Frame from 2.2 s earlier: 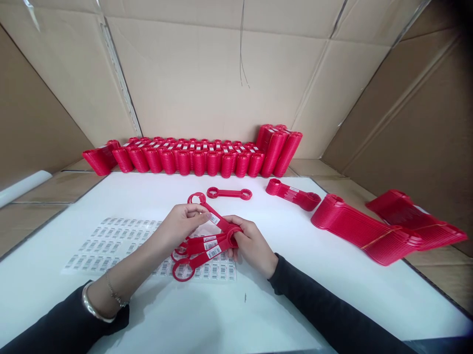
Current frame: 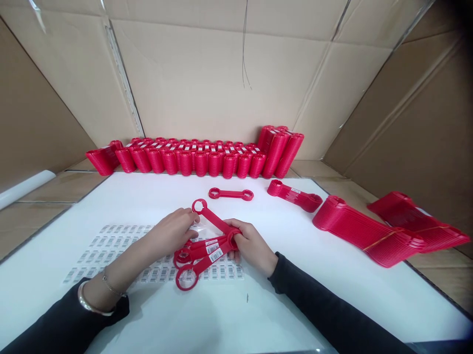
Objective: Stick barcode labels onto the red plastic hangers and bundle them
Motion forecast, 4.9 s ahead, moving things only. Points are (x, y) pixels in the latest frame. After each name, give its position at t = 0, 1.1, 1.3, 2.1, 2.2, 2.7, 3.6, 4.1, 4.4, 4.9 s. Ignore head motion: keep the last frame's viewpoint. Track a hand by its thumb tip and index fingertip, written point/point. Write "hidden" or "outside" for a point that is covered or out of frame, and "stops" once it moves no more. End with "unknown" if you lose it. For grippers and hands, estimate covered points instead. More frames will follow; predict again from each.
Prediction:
sheet of barcode labels: (157, 254) (158, 257) (158, 257) (158, 257) (158, 257) (158, 257) (158, 269) (161, 254) stops
left hand: (194, 231)/(198, 228) (206, 217)/(197, 223) (214, 218)/(205, 226) (218, 219)/(205, 213) (215, 213)/(199, 201) (188, 204)/(191, 203) (184, 232)/(184, 238) (211, 218)/(200, 226) (212, 218)/(205, 226) (213, 217)/(207, 225)

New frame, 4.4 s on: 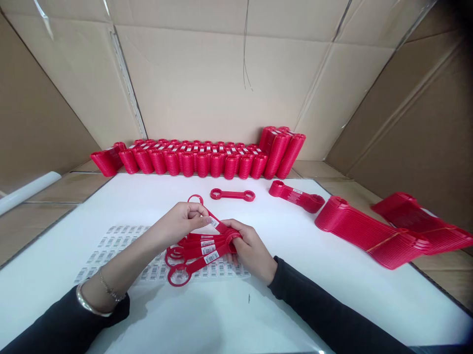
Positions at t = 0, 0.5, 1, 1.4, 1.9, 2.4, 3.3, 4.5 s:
bunch of red plastic hangers: (208, 245) (209, 245) (209, 246) (221, 223) (230, 210) (224, 208) (257, 177) (260, 172)
left hand: (214, 218)/(207, 226) (215, 218)/(209, 225) (212, 212)/(207, 205) (212, 202)/(210, 206) (222, 217)/(224, 203) (214, 209)/(212, 212) (241, 192)/(236, 188) (227, 255)/(234, 250)
right hand: (228, 240)/(213, 230) (230, 240)/(212, 230) (231, 242)/(212, 229) (248, 220)/(235, 210) (250, 208)/(241, 205) (241, 213)/(235, 209) (271, 188)/(266, 185) (256, 183)/(252, 177)

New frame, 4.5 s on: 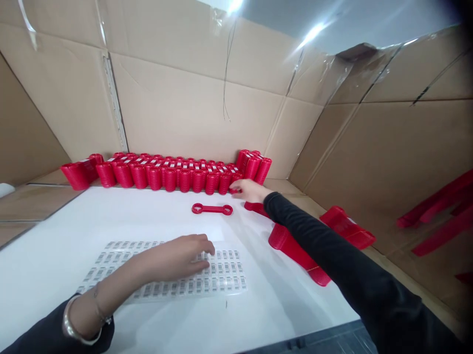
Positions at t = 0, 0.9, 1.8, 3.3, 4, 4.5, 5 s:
bunch of red plastic hangers: (212, 208) (186, 214) (199, 227) (199, 228) (197, 233) stops
left hand: (208, 263)/(215, 259) (179, 204)/(177, 208) (187, 250)/(192, 248) (188, 239)/(188, 246) (199, 229)/(195, 237) (199, 229)/(195, 236) (199, 233)/(192, 237)
right hand: (234, 199)/(231, 194) (197, 225)/(197, 224) (213, 246)/(205, 248) (213, 247)/(206, 249) (211, 249)/(206, 253) stops

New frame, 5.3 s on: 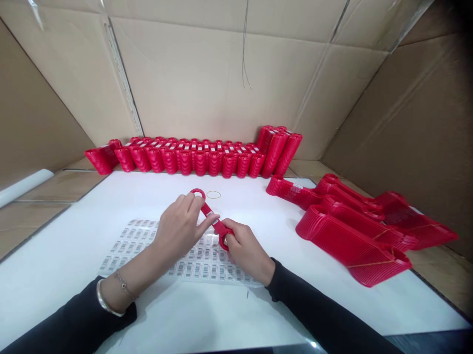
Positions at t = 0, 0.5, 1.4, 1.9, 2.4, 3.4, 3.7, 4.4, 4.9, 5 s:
bunch of red plastic hangers: (211, 216) (213, 215) (211, 231) (209, 232) (208, 233) stops
barcode sticker: (212, 216) (213, 217) (208, 243) (205, 242) (203, 243) (203, 246) (205, 248) hidden hidden hidden
barcode sticker: hidden hidden hidden (211, 221) (211, 223) (210, 225) (207, 237) (207, 246) stops
left hand: (214, 213)/(201, 207) (190, 196)/(193, 192) (197, 228)/(196, 233) (211, 216)/(206, 225) (212, 215)/(207, 226) (184, 203)/(188, 201) (193, 214)/(182, 226) (192, 224)/(188, 232) (211, 216)/(206, 225) (211, 216)/(207, 225)

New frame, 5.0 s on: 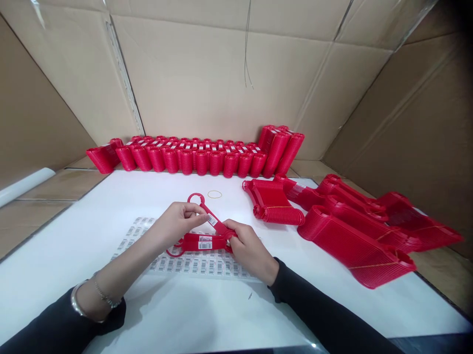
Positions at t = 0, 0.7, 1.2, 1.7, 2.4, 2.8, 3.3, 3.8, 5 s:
left hand: (212, 216)/(208, 224) (210, 211)/(197, 198) (187, 206)/(189, 207) (185, 220)/(188, 226) (190, 222)/(184, 229) (210, 220)/(202, 229) (209, 219)/(205, 228) (209, 213)/(198, 204) (184, 221)/(182, 227)

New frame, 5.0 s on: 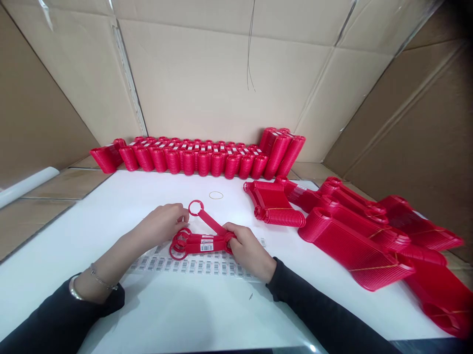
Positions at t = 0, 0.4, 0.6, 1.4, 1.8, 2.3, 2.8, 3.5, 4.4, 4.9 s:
bunch of red plastic hangers: (206, 238) (206, 238) (204, 240) (205, 241) (205, 241) (215, 231) (213, 230) (214, 228) (292, 168) (295, 179)
left hand: (185, 221)/(184, 227) (206, 217)/(197, 225) (211, 220)/(205, 228) (212, 220)/(204, 227) (211, 218)/(205, 202) (210, 228)/(207, 223) (203, 228)/(200, 232) (212, 230)/(207, 240) (262, 180)/(255, 165) (287, 183)/(296, 174)
right hand: (229, 240)/(219, 243) (229, 241)/(217, 242) (228, 242)/(216, 243) (228, 242)/(215, 242) (228, 241)/(214, 241) (239, 228)/(228, 228) (224, 240)/(219, 231) (217, 234)/(215, 233) (295, 174)/(296, 176) (301, 184)/(299, 188)

